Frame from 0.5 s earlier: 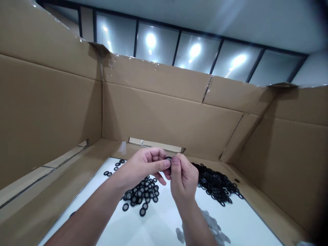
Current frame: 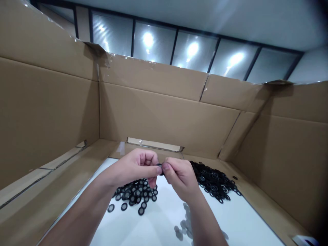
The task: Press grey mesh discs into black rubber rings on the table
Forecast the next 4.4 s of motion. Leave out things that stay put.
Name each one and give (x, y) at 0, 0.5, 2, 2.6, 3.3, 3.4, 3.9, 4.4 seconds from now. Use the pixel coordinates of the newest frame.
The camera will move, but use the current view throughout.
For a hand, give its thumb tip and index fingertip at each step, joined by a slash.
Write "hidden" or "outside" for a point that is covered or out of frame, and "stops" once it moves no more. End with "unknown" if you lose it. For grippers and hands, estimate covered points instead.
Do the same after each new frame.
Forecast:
black rubber ring with mesh insert: (160, 168) (163, 163) (160, 168) (163, 161) (161, 162) (160, 164) (162, 163) (159, 159)
left hand: (163, 173)/(153, 173) (163, 161)/(159, 165) (166, 173)/(153, 171) (162, 161)/(158, 166) (165, 164)/(157, 164) (164, 164)/(156, 164) (165, 162)/(157, 167) (161, 158)/(156, 161)
right hand: (164, 164)/(173, 180) (166, 161)/(168, 177) (164, 163)/(174, 180) (168, 160)/(168, 167) (161, 168)/(158, 157) (162, 169)/(157, 159) (161, 169)/(161, 160) (183, 167)/(185, 159)

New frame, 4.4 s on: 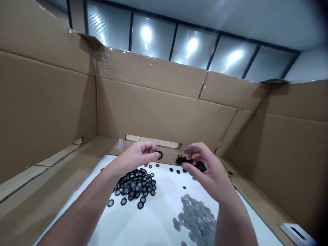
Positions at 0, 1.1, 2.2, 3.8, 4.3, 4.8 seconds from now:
black rubber ring with mesh insert: (159, 155) (171, 177) hidden hidden hidden hidden
black rubber ring: hidden hidden (185, 168) (179, 179) (180, 179) (178, 177)
left hand: (161, 154)/(156, 158) (171, 178)/(164, 178) (151, 158)/(149, 161) (181, 182)/(179, 184) (181, 182)/(179, 184) (179, 180)/(178, 182)
right hand: (182, 162)/(184, 154) (172, 180)/(172, 173) (183, 170)/(184, 168) unknown

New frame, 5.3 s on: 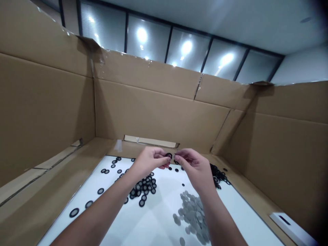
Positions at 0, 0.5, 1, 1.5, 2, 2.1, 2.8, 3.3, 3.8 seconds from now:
black rubber ring: (169, 156) (164, 146) (165, 147) (165, 152) (166, 154) (165, 153) (160, 160) (165, 157) (154, 162)
grey mesh disc: (176, 158) (164, 147) (166, 147) (165, 152) (166, 153) (165, 152) (160, 159) (165, 157) (154, 162)
left hand: (173, 159)/(170, 161) (169, 152)/(169, 148) (169, 150)/(169, 152) (166, 151)/(165, 159) (169, 155)/(167, 157) (169, 155)/(166, 158) (165, 163)/(158, 164) (169, 161)/(162, 162) (156, 168)/(147, 169)
right hand: (176, 156)/(176, 157) (166, 146)/(166, 148) (167, 146)/(167, 146) (168, 150)/(171, 159) (169, 149)/(175, 163) (168, 150)/(175, 163) (165, 155)/(170, 169) (170, 152)/(174, 168) (155, 161)/(166, 171)

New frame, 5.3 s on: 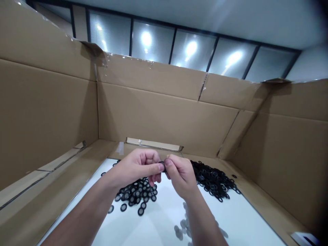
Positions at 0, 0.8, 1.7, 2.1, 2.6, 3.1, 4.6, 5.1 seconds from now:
black rubber ring: (162, 166) (159, 164) (163, 165) (163, 172) (160, 171) (161, 163) (166, 160) (167, 157)
grey mesh disc: (162, 166) (159, 164) (163, 165) (163, 172) (160, 171) (161, 163) (166, 161) (167, 157)
left hand: (167, 171)/(157, 171) (164, 166)/(157, 169) (165, 166)/(162, 169) (166, 171)/(155, 174) (164, 169)/(154, 173) (163, 161)/(157, 166) (164, 153)/(158, 168) (163, 153)/(158, 166)
right hand: (167, 160)/(173, 177) (163, 161)/(171, 176) (168, 162)/(171, 176) (164, 164)/(174, 178) (164, 165)/(170, 178) (163, 168)/(158, 159) (170, 154)/(170, 168) (170, 155)/(171, 169)

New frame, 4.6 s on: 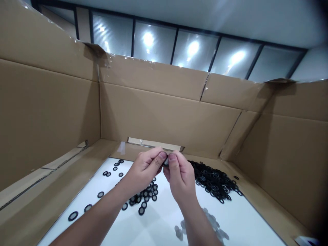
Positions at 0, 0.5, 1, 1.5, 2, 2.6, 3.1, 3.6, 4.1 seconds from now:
left hand: (165, 153)/(158, 167) (164, 152)/(158, 165) (162, 155)/(154, 169) (167, 158)/(163, 169) (164, 159)/(160, 162) (166, 161)/(162, 164) (164, 158)/(160, 162) (165, 160)/(164, 162) (166, 162)/(161, 166)
right hand: (170, 154)/(170, 168) (170, 154)/(171, 169) (169, 161)/(166, 169) (174, 158)/(172, 169) (167, 164)/(160, 154) (163, 164)/(166, 160) (162, 163)/(164, 154) (164, 164)/(160, 156) (162, 165)/(162, 158)

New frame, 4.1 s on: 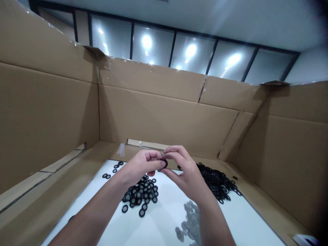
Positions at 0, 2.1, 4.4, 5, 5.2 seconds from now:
grey mesh disc: hidden outside outside (175, 160) (161, 152)
right hand: (162, 167)/(163, 159) outside outside (182, 159)/(179, 159) (183, 159)/(183, 162)

